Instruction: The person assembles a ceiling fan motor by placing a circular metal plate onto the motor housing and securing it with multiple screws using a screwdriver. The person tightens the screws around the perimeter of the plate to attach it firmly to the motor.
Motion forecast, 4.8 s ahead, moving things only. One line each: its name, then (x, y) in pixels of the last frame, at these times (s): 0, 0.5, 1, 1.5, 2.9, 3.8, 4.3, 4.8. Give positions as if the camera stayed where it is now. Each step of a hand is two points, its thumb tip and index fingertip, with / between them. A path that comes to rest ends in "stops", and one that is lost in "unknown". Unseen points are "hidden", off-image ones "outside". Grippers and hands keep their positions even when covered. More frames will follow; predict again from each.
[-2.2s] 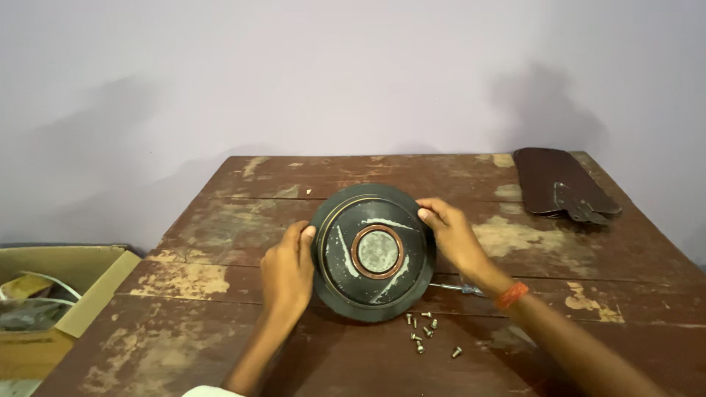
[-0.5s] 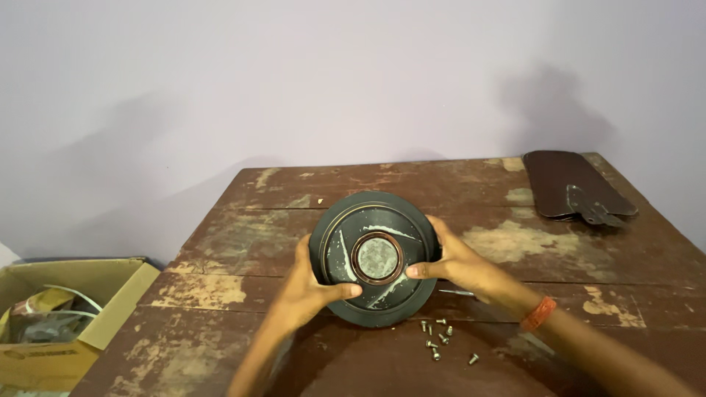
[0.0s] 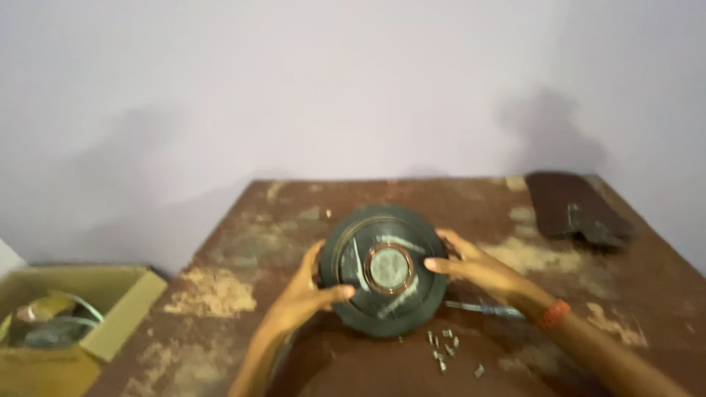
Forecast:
round black ceiling fan motor: (384, 270) (381, 243) (393, 260) (394, 282) (385, 291) (385, 291) (379, 293) (391, 298)
left hand: (350, 293)/(321, 248) (354, 279)/(331, 239) (344, 280)/(339, 257) (333, 286)/(346, 271) (329, 287)/(333, 257) (336, 301)/(339, 276) (324, 296)/(323, 265) (339, 268)/(337, 281)
right hand: (431, 265)/(432, 239) (422, 259)/(426, 218) (438, 266)/(436, 237) (451, 274)/(443, 263) (478, 275)/(473, 246) (471, 290)/(465, 261) (475, 297)/(470, 269) (482, 297)/(479, 271)

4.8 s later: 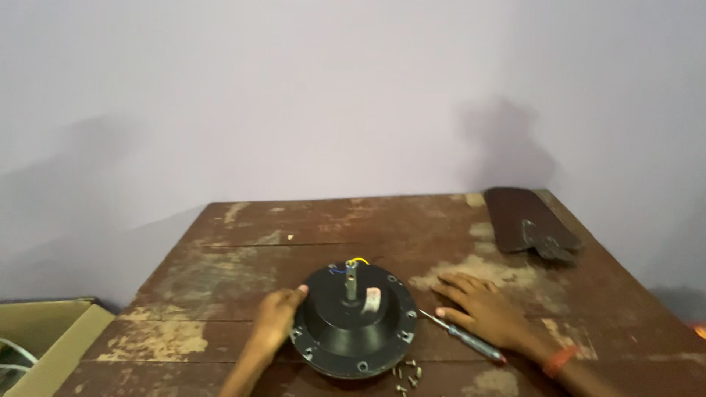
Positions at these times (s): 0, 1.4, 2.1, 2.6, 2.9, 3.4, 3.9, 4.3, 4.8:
round black ceiling fan motor: (353, 318) (314, 298) (338, 296) (339, 297) (337, 296) (335, 293) (335, 300) stops
left hand: (301, 290)/(300, 302) (265, 283)/(256, 287) (300, 301)/(280, 309) (300, 302)/(280, 311) (299, 300)/(280, 309) (297, 296)/(277, 301) (297, 303)/(276, 313) stops
right hand: (439, 313)/(437, 287) (406, 282)/(412, 281) (373, 323)/(371, 313) (374, 338)/(366, 334) (372, 334)/(365, 326) (376, 348)/(352, 326) (386, 351)/(362, 327) (384, 341)/(361, 331) (369, 335)/(360, 330)

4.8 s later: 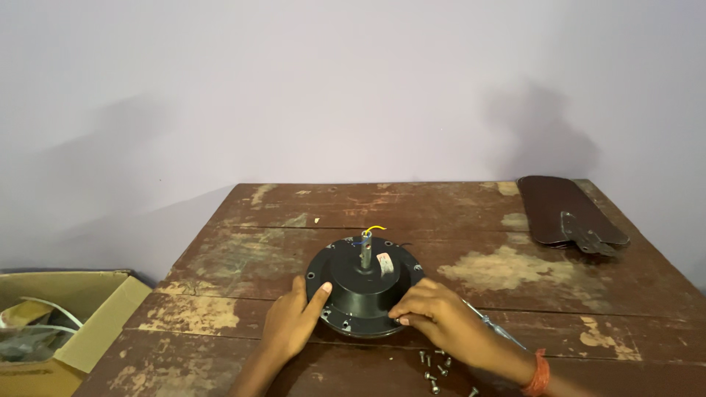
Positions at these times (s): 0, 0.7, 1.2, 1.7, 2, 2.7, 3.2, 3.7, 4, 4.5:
round black ceiling fan motor: (365, 286) (365, 283) (367, 285) (367, 284) (368, 285) (366, 282) (364, 289) (366, 282) (364, 279) (352, 265)
left hand: (326, 286)/(305, 293) (327, 283)/(306, 289) (328, 284)/(307, 292) (327, 284)/(306, 291) (326, 282)/(309, 290) (325, 279)/(313, 277) (310, 267)/(311, 250) (290, 259)/(308, 246) (281, 256)/(332, 247) (324, 248)/(318, 220)
right hand: (402, 323)/(392, 317) (402, 328)/(388, 317) (409, 334)/(399, 320) (399, 326)/(401, 318) (407, 306)/(406, 304) (355, 232)/(358, 244) (367, 227)/(373, 243) (362, 225)/(365, 237) (372, 218)/(371, 236) (418, 207)/(404, 231)

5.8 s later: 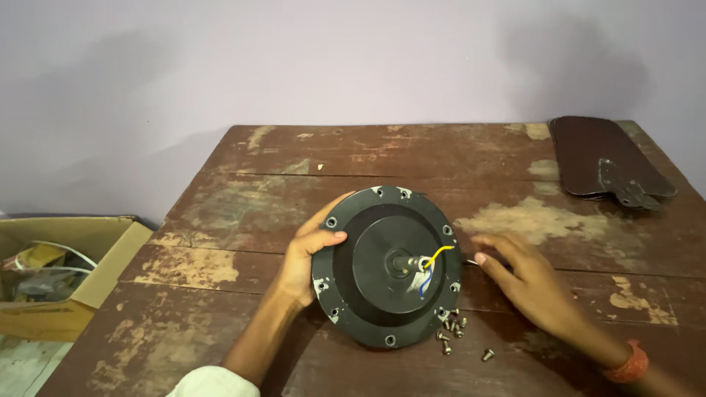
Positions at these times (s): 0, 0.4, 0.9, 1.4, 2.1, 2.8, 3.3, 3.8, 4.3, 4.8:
round black ceiling fan motor: (387, 267) (386, 269) (388, 272) (389, 271) (389, 277) (389, 284) (385, 270) stops
left hand: (339, 235)/(357, 196) (341, 235)/(351, 196) (351, 237)/(349, 200) (349, 231)/(350, 199) (348, 250)/(347, 193) (333, 248)/(332, 215) (331, 238)/(325, 226) (333, 245)/(327, 221) (338, 248)/(336, 213) (337, 285)/(314, 239)
right hand: (479, 261)/(477, 240) (449, 278)/(452, 232) (448, 290)/(445, 231) (449, 286)/(445, 239) (448, 303)/(449, 255) (452, 294)/(443, 255) (447, 281)/(441, 243) (449, 290)/(441, 241) (444, 309)/(444, 245) (445, 302)/(444, 248)

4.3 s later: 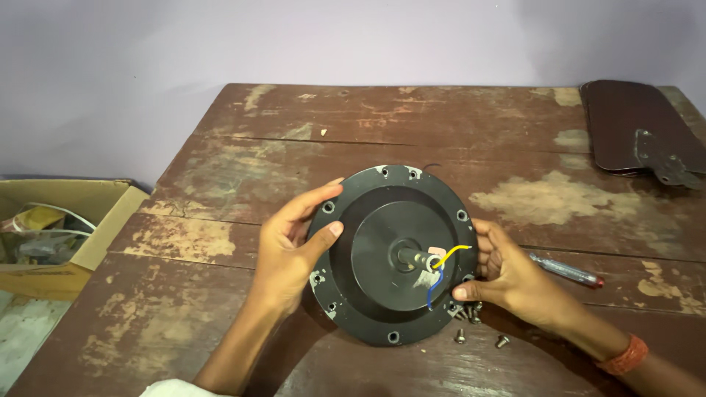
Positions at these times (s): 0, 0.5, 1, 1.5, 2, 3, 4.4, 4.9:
round black ceiling fan motor: (394, 255) (390, 251) (394, 255) (394, 255) (395, 257) (397, 257) (393, 265) (379, 265)
left hand: (341, 228)/(339, 188) (340, 267)/(316, 215) (338, 285)/(324, 244) (337, 284)/(326, 250) (345, 299)/(323, 266) (341, 291)/(327, 258) (333, 293)/(322, 260) (324, 290)/(312, 271)
right hand: (456, 293)/(457, 225) (457, 287)/(457, 227) (460, 294)/(460, 223) (459, 295)/(459, 223) (463, 292)/(458, 218) (465, 296)/(460, 219) (463, 313)/(470, 228) (463, 248)/(453, 225)

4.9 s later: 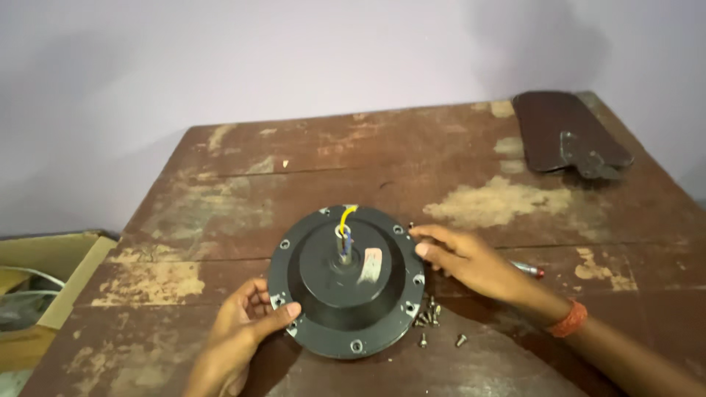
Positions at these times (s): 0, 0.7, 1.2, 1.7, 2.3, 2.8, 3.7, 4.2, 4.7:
clear screwdriver with red cap: (521, 267) (521, 267) (521, 267) (521, 267) (521, 267) (521, 267) (543, 214) (419, 279) (409, 280)
small metal screw: (410, 226) (386, 263) (334, 354) (322, 350) (341, 352) (359, 354) (359, 354) (359, 354) (371, 332)
left hand: (296, 308)/(285, 292) (302, 318)/(290, 299) (310, 313)/(295, 297) (312, 313)/(296, 297) (313, 314)/(298, 297) (308, 306)/(293, 297) (284, 290)/(264, 279) (294, 246)/(293, 231) (293, 247)/(297, 234)
right hand: (419, 254)/(411, 235) (401, 268)/(395, 261) (375, 353)/(368, 342) (378, 361)/(367, 339) (375, 360)/(369, 346) (376, 345)/(367, 314) (554, 215)/(554, 200) (425, 280)/(404, 236) (417, 286)/(392, 240)

